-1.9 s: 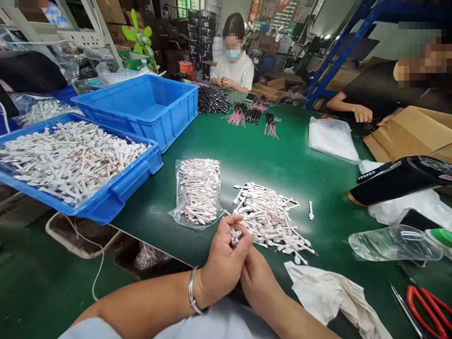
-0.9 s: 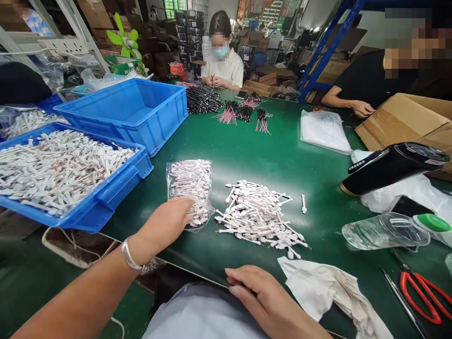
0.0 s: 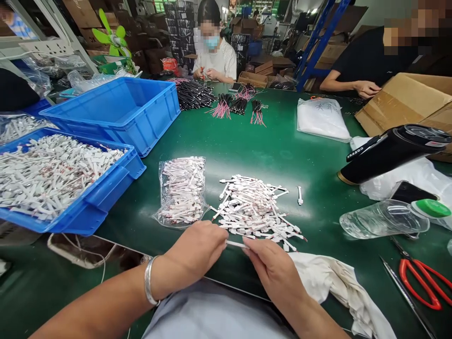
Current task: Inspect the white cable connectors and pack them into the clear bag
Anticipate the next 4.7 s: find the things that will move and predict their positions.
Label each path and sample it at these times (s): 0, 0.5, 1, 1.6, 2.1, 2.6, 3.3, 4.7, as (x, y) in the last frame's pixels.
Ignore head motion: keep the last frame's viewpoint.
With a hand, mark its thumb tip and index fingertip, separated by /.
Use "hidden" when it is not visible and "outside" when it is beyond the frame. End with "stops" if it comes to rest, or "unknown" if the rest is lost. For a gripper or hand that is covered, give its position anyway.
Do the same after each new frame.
white cable connector: (235, 245) (236, 253) (237, 260) stops
white cable connector: hidden hidden hidden (244, 242) (243, 241) (243, 251) (241, 249) (234, 253)
left hand: (225, 241)/(224, 248) (223, 235)/(225, 240) (218, 209)/(222, 209) (222, 212)/(221, 219) (232, 244)/(240, 234) (239, 242)/(233, 254) (234, 243)/(237, 242) (226, 233)/(226, 240)
right hand: (251, 251)/(241, 240) (250, 258)/(246, 268) (256, 259)/(250, 254) (250, 252)/(246, 244) (257, 252)/(253, 248) (259, 258)/(250, 253) (258, 245)/(258, 250) (254, 251)/(249, 241)

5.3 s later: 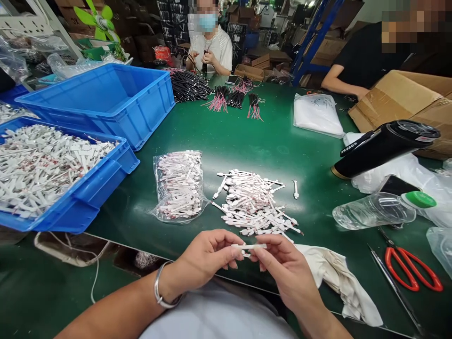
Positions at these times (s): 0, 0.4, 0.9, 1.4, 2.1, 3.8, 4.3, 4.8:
white cable connector: (238, 253) (238, 253) (238, 253) (239, 257) (209, 247) hidden hidden hidden
white cable connector: (249, 247) (245, 251) (236, 249) hidden hidden hidden hidden hidden
left hand: (244, 251)/(246, 248) (238, 248)/(235, 259) (227, 244)/(234, 232) (234, 247)/(228, 250) (223, 250)/(218, 251) (182, 237)/(189, 230) (185, 244)/(194, 229) (183, 244)/(190, 229)
right hand: (257, 249)/(254, 243) (260, 253)/(255, 256) (247, 242)/(246, 251) (252, 247)/(247, 247) (224, 244)/(213, 238) (186, 214)/(182, 209) unknown

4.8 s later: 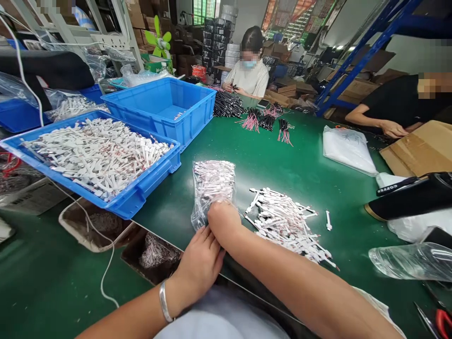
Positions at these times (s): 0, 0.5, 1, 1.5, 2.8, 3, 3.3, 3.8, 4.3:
bunch of white cable connectors: hidden hidden hidden hidden (269, 254) (269, 255) (270, 257) (287, 258) (291, 281)
left hand: (222, 250)/(229, 236) (236, 251)/(244, 245) (271, 249)/(269, 238) (254, 236)/(250, 243) (272, 255)/(280, 253) (271, 254)/(279, 256) (269, 254)/(273, 265) (274, 273)/(271, 249) (300, 289)/(286, 284)
right hand: (216, 215)/(209, 209) (298, 263)/(288, 250) (304, 254)/(296, 248) (294, 251)/(286, 245) (274, 255)/(267, 248) (273, 256)/(266, 245) (271, 256)/(265, 248) (303, 252)/(295, 254) (299, 267)/(295, 272)

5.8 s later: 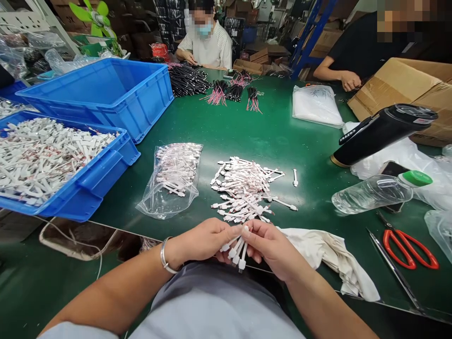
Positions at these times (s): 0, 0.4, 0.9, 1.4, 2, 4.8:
bunch of white cable connectors: (238, 249) (239, 241) (233, 248) (232, 246) (232, 246) (228, 239)
left hand: (247, 228)/(237, 256) (223, 223)/(235, 234) (237, 229)/(241, 223) (239, 226)/(238, 220) (219, 212)/(238, 219) (233, 227)/(238, 219)
right hand: (240, 229)/(246, 239) (252, 254)/(242, 251) (246, 276)/(229, 268) (246, 253)/(243, 261) (234, 254)/(227, 273) (307, 322)/(278, 292)

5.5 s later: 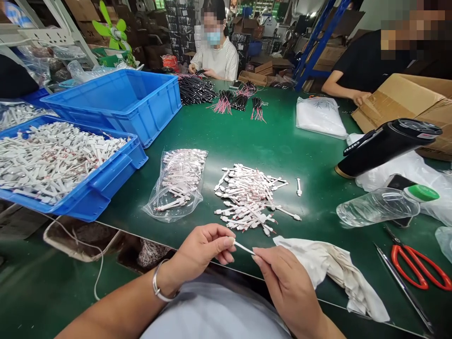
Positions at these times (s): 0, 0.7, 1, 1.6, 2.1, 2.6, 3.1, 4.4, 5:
bunch of white cable connectors: (242, 248) (246, 247) (244, 247) (247, 250) (247, 250) (248, 250) (248, 251) hidden (250, 252)
white cable connector: (299, 186) (299, 186) (299, 186) (299, 186) (299, 186) (299, 186) hidden (249, 250) (250, 247)
white cable connector: (290, 214) (290, 214) (279, 205) (264, 231) (249, 247) (246, 246) hidden hidden hidden
left hand: (237, 237)/(233, 242) (235, 247)/(236, 249) (235, 248)/(236, 249) (257, 257)/(255, 234) (247, 235)/(242, 254) (243, 249)/(246, 245) (243, 259)/(245, 253) (243, 242)/(236, 257) (244, 254)/(241, 251)
right hand: (259, 262)/(252, 257) (276, 224)/(274, 226) (300, 219)/(282, 212) (269, 231)/(274, 213) (263, 242)/(264, 254) (255, 243)/(258, 257) (289, 177)/(294, 179) (262, 246)/(259, 257) (261, 247)/(251, 243)

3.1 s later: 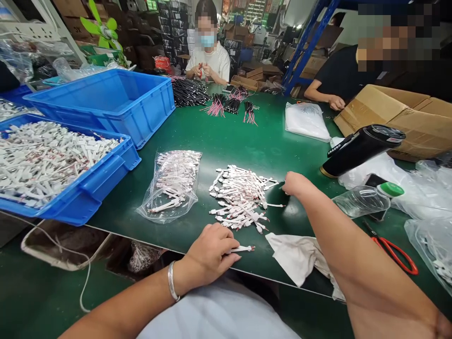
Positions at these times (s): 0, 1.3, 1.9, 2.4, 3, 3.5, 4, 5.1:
bunch of white cable connectors: (242, 249) hidden (244, 250) (238, 248) (185, 210) hidden hidden hidden
white cable connector: (273, 205) (273, 205) (273, 205) (273, 205) (273, 205) (273, 205) (272, 205) (240, 250)
left hand: (238, 256)/(239, 251) (237, 239)/(231, 255) (238, 252)/(235, 249) (227, 244)/(224, 251) (196, 243)/(200, 237) (195, 251)/(201, 248) (198, 247)/(205, 245) (234, 242)/(231, 258)
right hand: (278, 178)/(283, 179) (255, 243)/(252, 254) (254, 245)/(245, 241) (259, 245)/(251, 238) (186, 214)/(181, 216) (178, 211)/(177, 208) (280, 206)/(284, 210) (252, 247)/(254, 264)

